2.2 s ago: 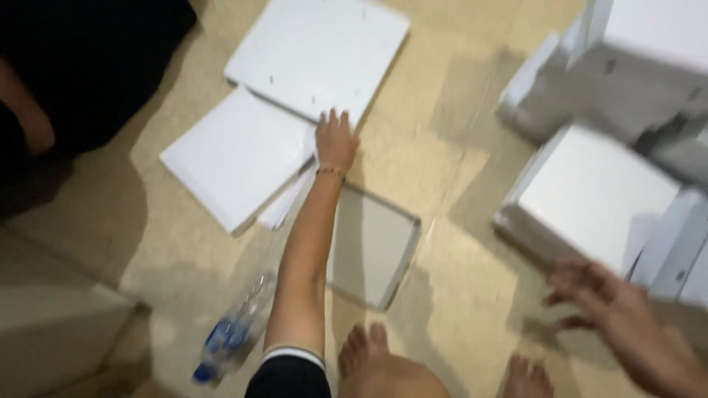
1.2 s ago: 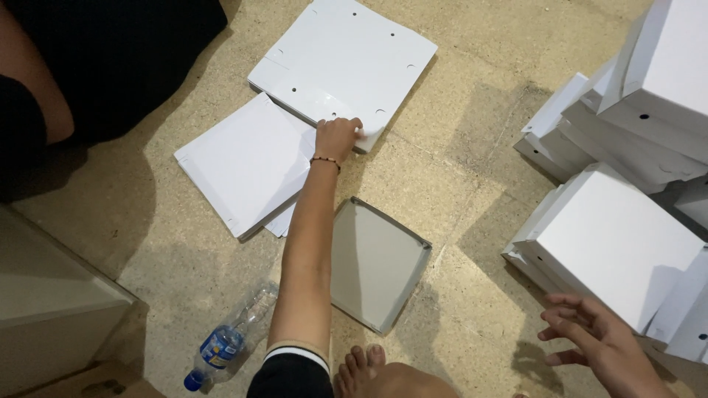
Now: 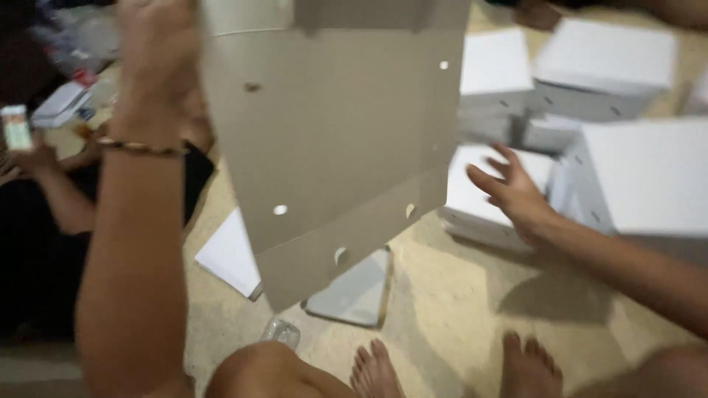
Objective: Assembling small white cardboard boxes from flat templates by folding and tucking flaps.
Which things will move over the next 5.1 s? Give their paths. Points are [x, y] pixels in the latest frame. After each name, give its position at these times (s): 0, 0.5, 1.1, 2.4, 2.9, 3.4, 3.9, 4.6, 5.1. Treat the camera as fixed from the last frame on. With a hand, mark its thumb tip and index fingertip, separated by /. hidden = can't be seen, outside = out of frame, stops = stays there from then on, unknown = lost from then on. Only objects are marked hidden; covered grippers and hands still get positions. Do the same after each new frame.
white and grey cardboard box template: [337, 138] [453, 174] [417, 261] [404, 322] [470, 338] [498, 351] [476, 392] outside [473, 385]
left hand: [380, 344]/[380, 352] [323, 107]/[324, 118] [393, 248]/[366, 241] [440, 297]/[457, 280] [457, 286]/[397, 267] [424, 287]/[423, 282] [414, 281]/[405, 287] [479, 380]/[477, 328] [475, 302]/[452, 295]
right hand: [474, 172]/[495, 146] [530, 211]/[536, 201] [469, 280]/[471, 273] [477, 296]/[457, 244] [551, 273]/[512, 251] [578, 228]/[588, 218] [523, 279]/[513, 227] [528, 229]/[559, 245] [559, 263]/[554, 186]

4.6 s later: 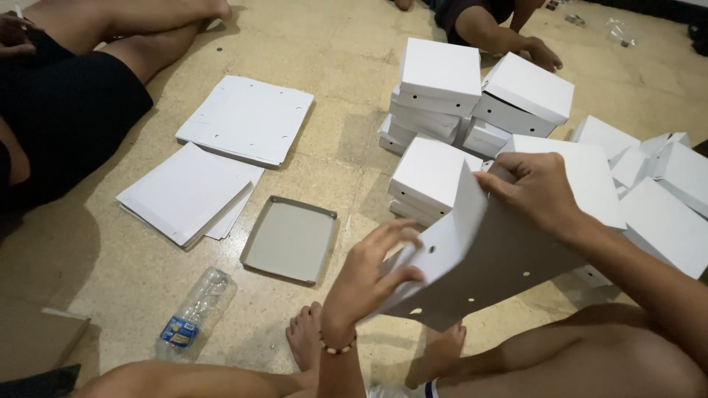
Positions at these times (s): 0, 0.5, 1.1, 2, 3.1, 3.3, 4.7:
white and grey cardboard box template: [487, 252] [440, 248] [464, 272] [403, 167] [439, 235] [446, 245] [446, 244]
left hand: [429, 273]/[426, 244] [420, 237]/[399, 237] [384, 249]/[396, 252] [350, 236]/[323, 214] [331, 236]/[330, 219] [322, 237]/[325, 237] [351, 243]/[338, 196]
right hand: [473, 171]/[491, 188] [495, 188]/[505, 121] [481, 236]/[472, 231] [499, 181]/[493, 168] [556, 199]/[523, 131] [578, 193]/[544, 157] [555, 240]/[537, 239]

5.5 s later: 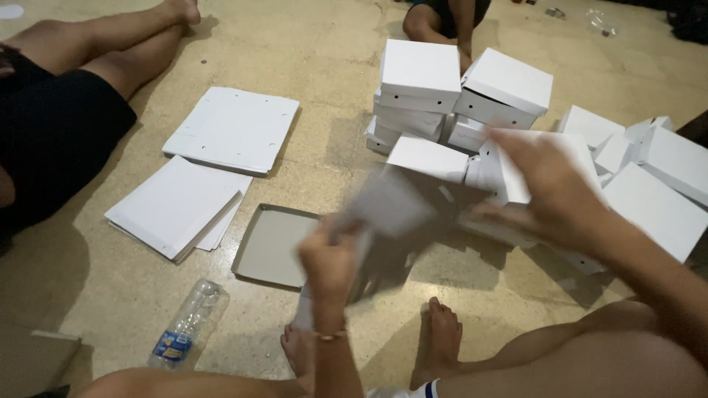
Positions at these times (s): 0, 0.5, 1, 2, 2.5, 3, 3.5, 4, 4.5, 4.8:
white and grey cardboard box template: [393, 232] [395, 219] [405, 210] [415, 227] [448, 219] [527, 114] [500, 125] [478, 133] [466, 173] [479, 176]
left hand: [354, 224]/[345, 211] [309, 207]/[308, 207] [350, 204]/[350, 201] [308, 234]/[322, 223] [350, 207]/[300, 187] [492, 223]/[450, 174] [498, 203]/[491, 178] [485, 202]/[505, 192] [420, 201]/[425, 214] [409, 190]/[380, 191]
right hand: [478, 213]/[485, 132] [500, 200]/[463, 201] [441, 188]/[444, 144] [503, 187]/[500, 105] [540, 158]/[525, 111] [598, 137]/[640, 111] [517, 165]/[548, 116] [487, 180]/[546, 114] [530, 153]/[571, 134] [548, 166]/[602, 125]

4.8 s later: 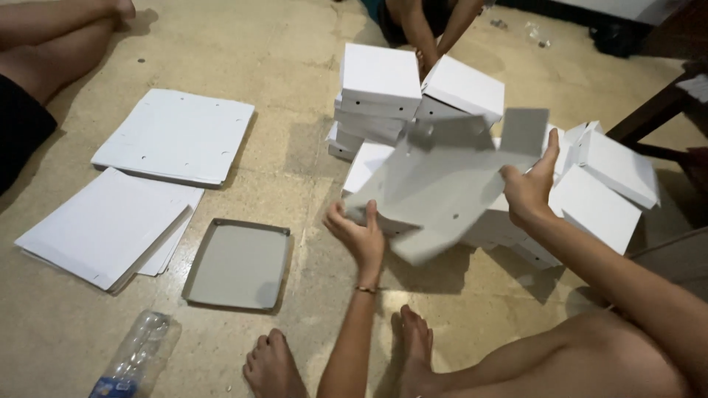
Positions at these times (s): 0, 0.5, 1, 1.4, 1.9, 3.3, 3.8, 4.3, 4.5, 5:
white and grey cardboard box template: [442, 182] [421, 184] [405, 190] [399, 198] [398, 199] [380, 222] [374, 212] [394, 217] [412, 217] [408, 257]
left hand: [374, 198]/[343, 200] [403, 216]/[379, 204] [418, 222]/[381, 198] [437, 230]/[434, 213] [436, 231]/[432, 220] [434, 240]/[420, 219] [414, 231]/[412, 228] [450, 248]/[450, 258] [486, 261]/[484, 274] [371, 205]/[363, 193]
right hand: [506, 171]/[554, 131] [469, 187]/[468, 165] [453, 210]/[460, 209] [443, 216]/[447, 229] [449, 222]/[456, 227] [434, 231]/[427, 222] [430, 246]/[411, 227] [409, 246]/[404, 192] [428, 237]/[415, 186] [445, 235]/[410, 209]

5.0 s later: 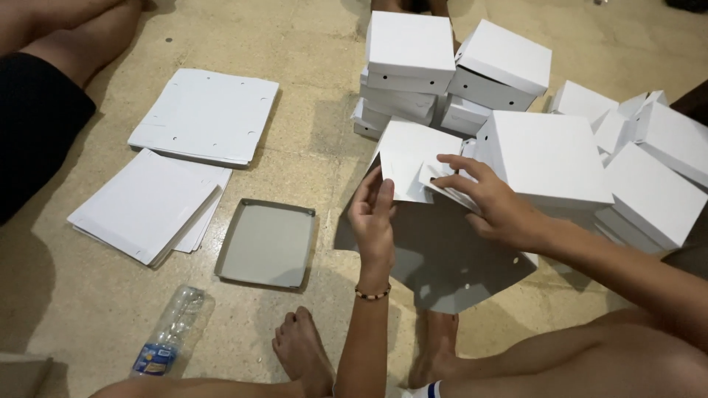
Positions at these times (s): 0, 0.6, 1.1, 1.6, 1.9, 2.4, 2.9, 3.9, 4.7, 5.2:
white and grey cardboard box template: [431, 234] [417, 223] [415, 221] [406, 219] [407, 218] [397, 227] [388, 193] [458, 157] [436, 187] [451, 183]
left hand: [392, 179]/[383, 166] [444, 205]/[419, 177] [444, 207]/[422, 177] [446, 207]/[421, 177] [446, 208]/[422, 181] [445, 207]/[417, 182] [456, 206]/[453, 185] [515, 249]/[493, 199] [436, 189]/[422, 143] [446, 192]/[439, 207]
right hand: [472, 212]/[435, 183] [438, 183]/[440, 180] [437, 185]/[438, 181] [436, 187]/[436, 183] [436, 188]/[434, 183] [436, 193]/[429, 189] [467, 158]/[464, 155] [497, 162]/[519, 83] [443, 218]/[453, 166] [486, 192]/[487, 184]

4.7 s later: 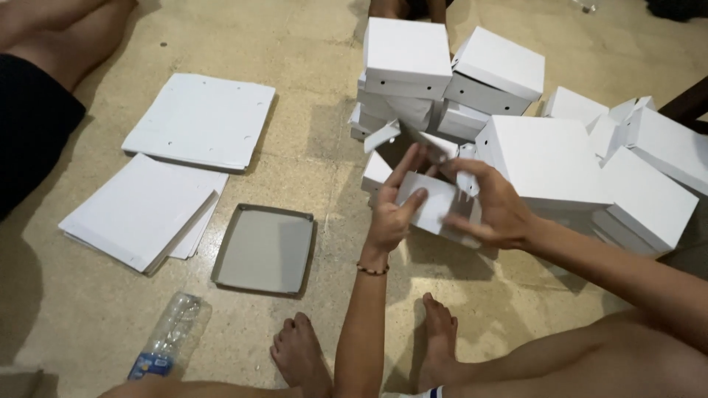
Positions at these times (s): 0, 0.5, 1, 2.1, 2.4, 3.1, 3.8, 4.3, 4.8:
white and grey cardboard box template: [431, 190] [447, 185] [441, 156] [406, 181] [404, 180] [405, 188] [407, 197] stops
left hand: [432, 192]/[417, 145] [441, 194]/[435, 209] [480, 213]/[474, 214] [452, 205]/[449, 201] [453, 203]/[448, 198] [456, 205]/[445, 196] [461, 207]/[452, 195] stops
right hand: [439, 220]/[448, 168] [482, 194]/[483, 185] [514, 168]/[517, 168] [464, 195]/[464, 187] stops

